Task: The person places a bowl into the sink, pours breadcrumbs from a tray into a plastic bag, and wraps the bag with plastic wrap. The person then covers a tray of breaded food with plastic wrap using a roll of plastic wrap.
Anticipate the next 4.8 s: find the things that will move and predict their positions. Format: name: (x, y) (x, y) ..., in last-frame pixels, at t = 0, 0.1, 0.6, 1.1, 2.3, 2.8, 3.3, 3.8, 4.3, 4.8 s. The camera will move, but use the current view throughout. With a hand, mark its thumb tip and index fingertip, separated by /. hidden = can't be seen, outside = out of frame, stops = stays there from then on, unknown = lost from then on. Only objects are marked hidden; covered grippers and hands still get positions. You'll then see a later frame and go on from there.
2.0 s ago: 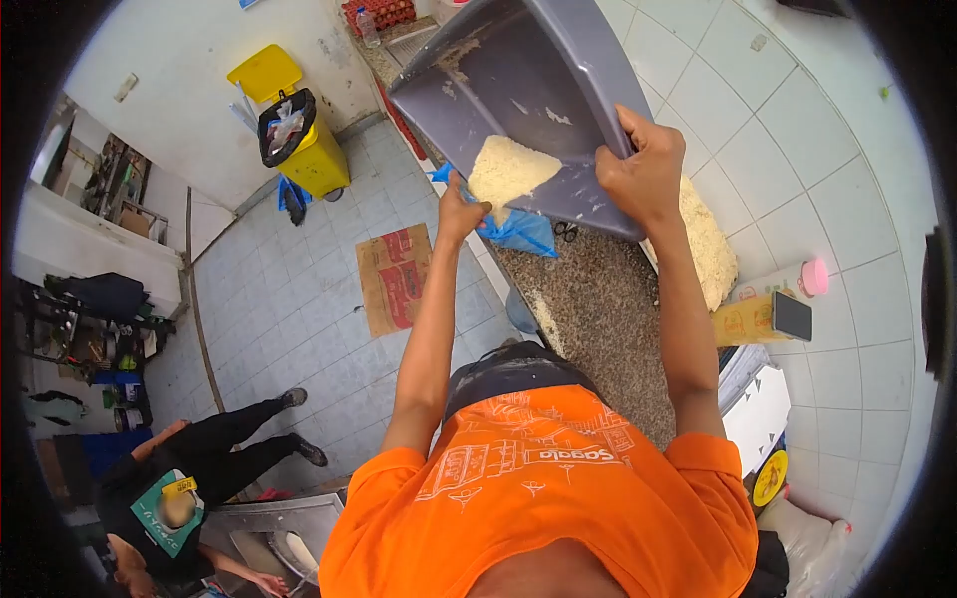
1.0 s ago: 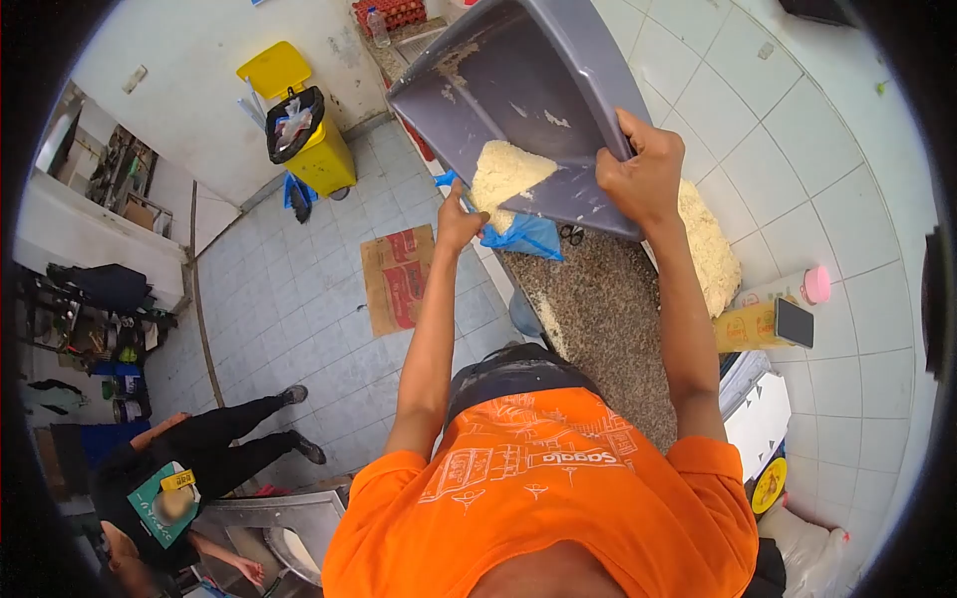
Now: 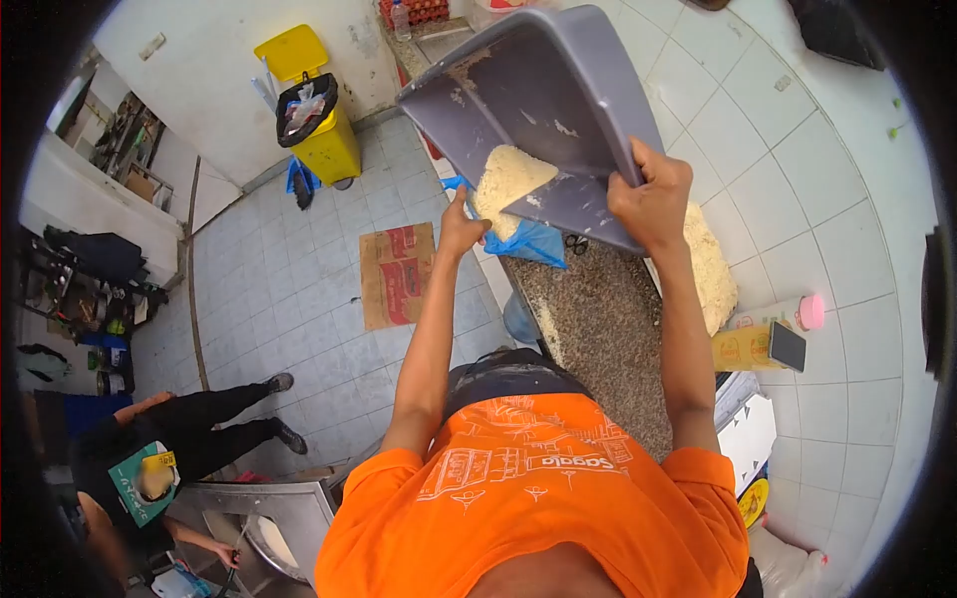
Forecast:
gray plastic tub: (535, 123) (535, 120) (527, 119) stops
right hand: (629, 167)/(618, 141) (623, 171)/(610, 146) (620, 172)/(615, 164) (624, 173)/(622, 166) (628, 177)/(625, 169) (622, 175)/(615, 163) (621, 181)/(617, 170) (619, 186)/(616, 175) (621, 185)/(623, 182) (626, 191)/(622, 180)

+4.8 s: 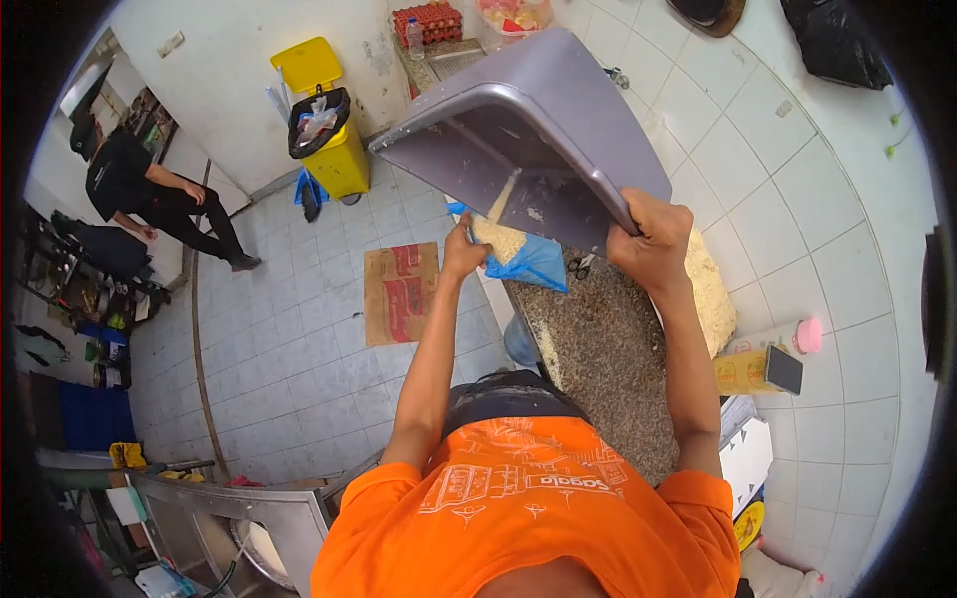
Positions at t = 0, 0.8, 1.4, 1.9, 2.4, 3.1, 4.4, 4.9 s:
gray plastic tub: (531, 142) (541, 143) (679, 274) (653, 368) (637, 385) (647, 396) stops
blue plastic bag: (516, 253) (516, 249) (506, 241) (506, 243) (508, 246) (513, 243) (504, 236) (510, 225)
right hand: (627, 219)/(623, 208) (644, 206)/(638, 192) (709, 366)/(717, 362) (655, 410)/(660, 410) (640, 427)/(644, 428) (648, 392)/(659, 382) (544, 221)/(545, 221) (529, 254)/(529, 246)

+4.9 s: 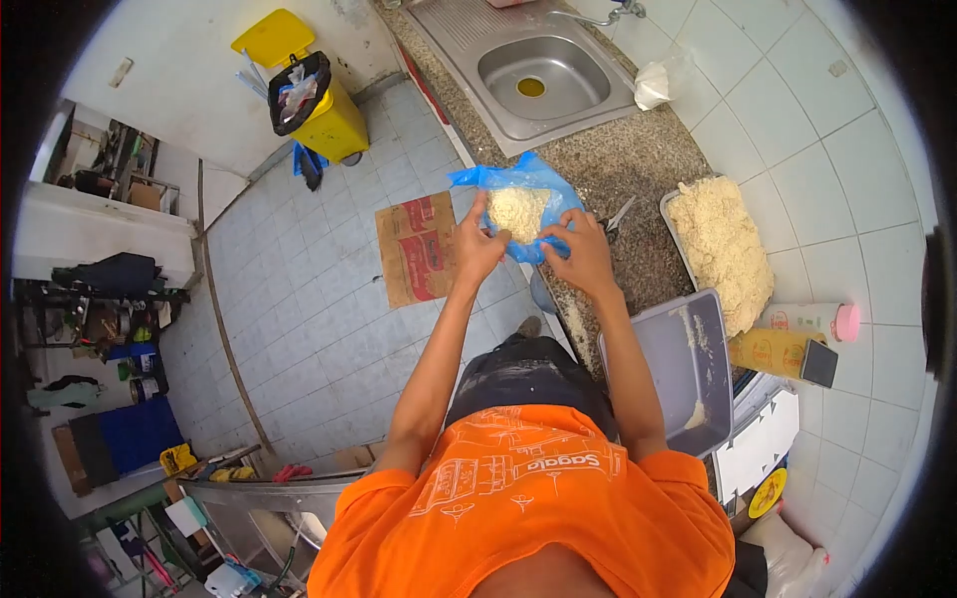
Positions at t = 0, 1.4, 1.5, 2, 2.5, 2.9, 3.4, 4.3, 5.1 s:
blue plastic bag: (523, 206) (588, 203) (585, 201) (600, 181) (611, 173) (614, 172) (612, 179) (608, 181) (625, 203)
left hand: (506, 230)/(484, 188) (526, 197)/(527, 191) (521, 192)/(520, 187) (539, 169)/(542, 165) (566, 133)/(567, 132) (565, 128)/(563, 129) (580, 127)/(577, 136) (616, 178)/(623, 169) (632, 188)/(621, 182)
right hand: (550, 241)/(548, 231) (622, 227)/(640, 231) (620, 233)/(641, 234) (663, 208)/(665, 203) (674, 216)/(676, 215) (677, 220)/(678, 220) (651, 212)/(655, 209) (623, 184)/(622, 184) (817, 273)/(834, 305)

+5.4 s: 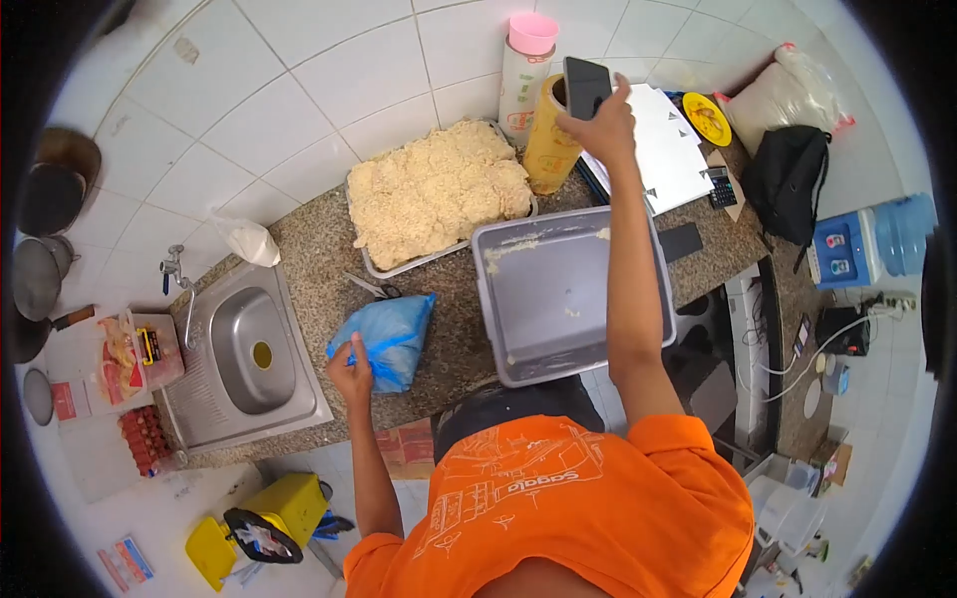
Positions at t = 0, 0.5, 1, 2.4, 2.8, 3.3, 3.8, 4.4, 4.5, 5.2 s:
blue plastic bag: (384, 338) (400, 337) (384, 355) (248, 474) (244, 452) (307, 365) (313, 353) (305, 364) stops
yellow plastic wrap roll: (550, 139) (550, 139) (553, 133) (391, 375) (402, 367) (361, 382) (354, 396) (372, 402) stops
black smartphone: (588, 88) (648, 134) (652, 145) stops
left hand: (356, 331)/(358, 351) (350, 345)/(368, 355) (327, 375)/(352, 386) (206, 482)/(226, 484) (206, 450)/(223, 450) (276, 338)/(286, 350) (304, 360)/(297, 351) (309, 364)/(318, 371) stops
right hand: (561, 118)/(619, 76) (638, 155)/(658, 117) (562, 128)/(563, 108) (360, 363)/(361, 336) (343, 406)/(339, 400) (319, 458)/(321, 455) (246, 393)/(244, 392) (291, 387)/(284, 363) (312, 395)/(301, 369) (328, 402)/(325, 400)

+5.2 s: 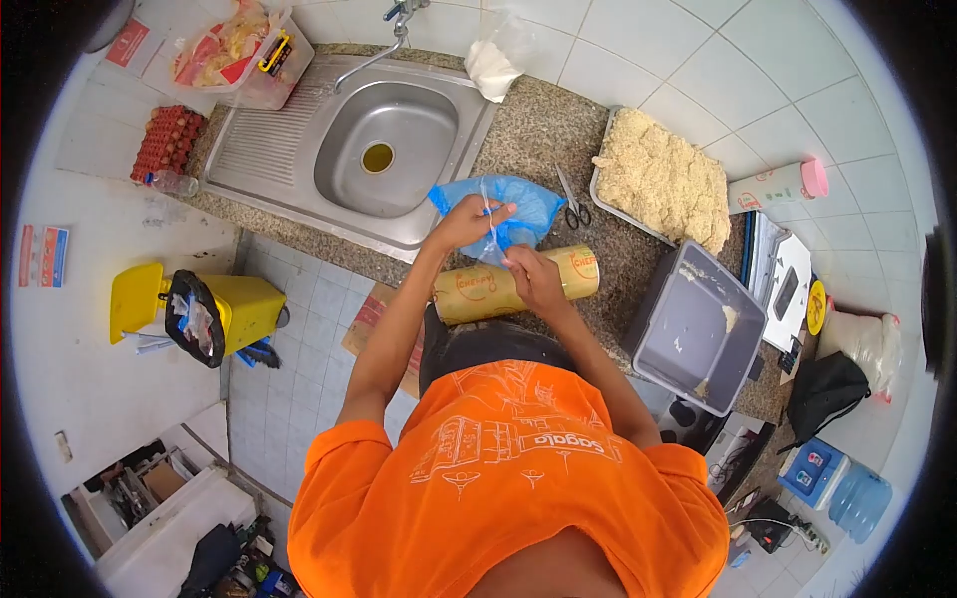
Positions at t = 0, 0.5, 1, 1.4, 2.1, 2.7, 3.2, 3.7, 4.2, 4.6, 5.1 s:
blue plastic bag: (505, 214) (504, 217) (499, 216) (500, 214) (508, 225) (505, 228) (504, 221) (527, 182) (500, 262) (500, 286) (524, 280)
yellow plastic wrap roll: (514, 286) (514, 286) (514, 286) (514, 286) (514, 286) (514, 286) (514, 286) (514, 286) (514, 286) (514, 286) (522, 225)
left hand: (514, 203)/(498, 222) (516, 238)/(510, 245) (519, 224)/(491, 235) (492, 226)/(509, 228) (513, 204)/(515, 174) (458, 220)/(488, 177) (470, 214)/(496, 172) (482, 159)/(476, 167) (447, 239)/(452, 254) (430, 285)/(409, 269) (533, 306)/(532, 244)
right hand: (506, 259)/(507, 254) (510, 233)/(504, 232) (480, 129)/(481, 126) (485, 169)/(488, 168) (509, 151)/(513, 147) (558, 245)/(548, 187) (553, 232)/(547, 182) (588, 196)/(588, 192) (556, 271)/(564, 261) (554, 284)/(557, 276) (608, 245)/(603, 248)

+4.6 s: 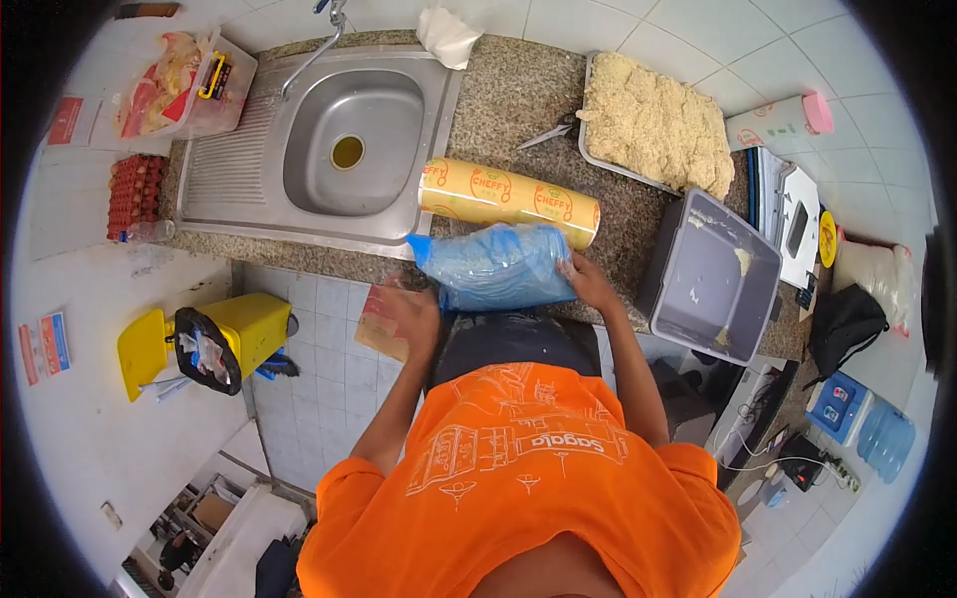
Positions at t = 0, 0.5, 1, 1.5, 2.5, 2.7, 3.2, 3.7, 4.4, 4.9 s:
blue plastic bag: (499, 268) (524, 264) (542, 266) (534, 254) (532, 240) (533, 241) (528, 230) (543, 213) (547, 214) (540, 189)
yellow plastic wrap roll: (508, 200) (511, 202) (498, 187) (487, 169) (499, 304) (494, 305) (493, 305) (513, 299) (530, 296) (528, 278)
left hand: (425, 281)/(401, 268) (538, 290)/(525, 223) (552, 287)/(565, 232) (562, 275)/(541, 209) (556, 259)/(537, 208) (545, 265)/(530, 222) (536, 295)/(523, 258) (518, 242)/(507, 214) (499, 199)/(461, 180) (498, 171)/(490, 166)
right hand: (557, 257)/(558, 245) (608, 207)/(603, 210) (560, 136)/(555, 153) (540, 114)/(538, 137) (624, 272)/(602, 274) (631, 276)/(605, 276) (634, 275)/(613, 268) (604, 263)/(586, 269) (599, 257)/(583, 277) (596, 198)/(606, 181)

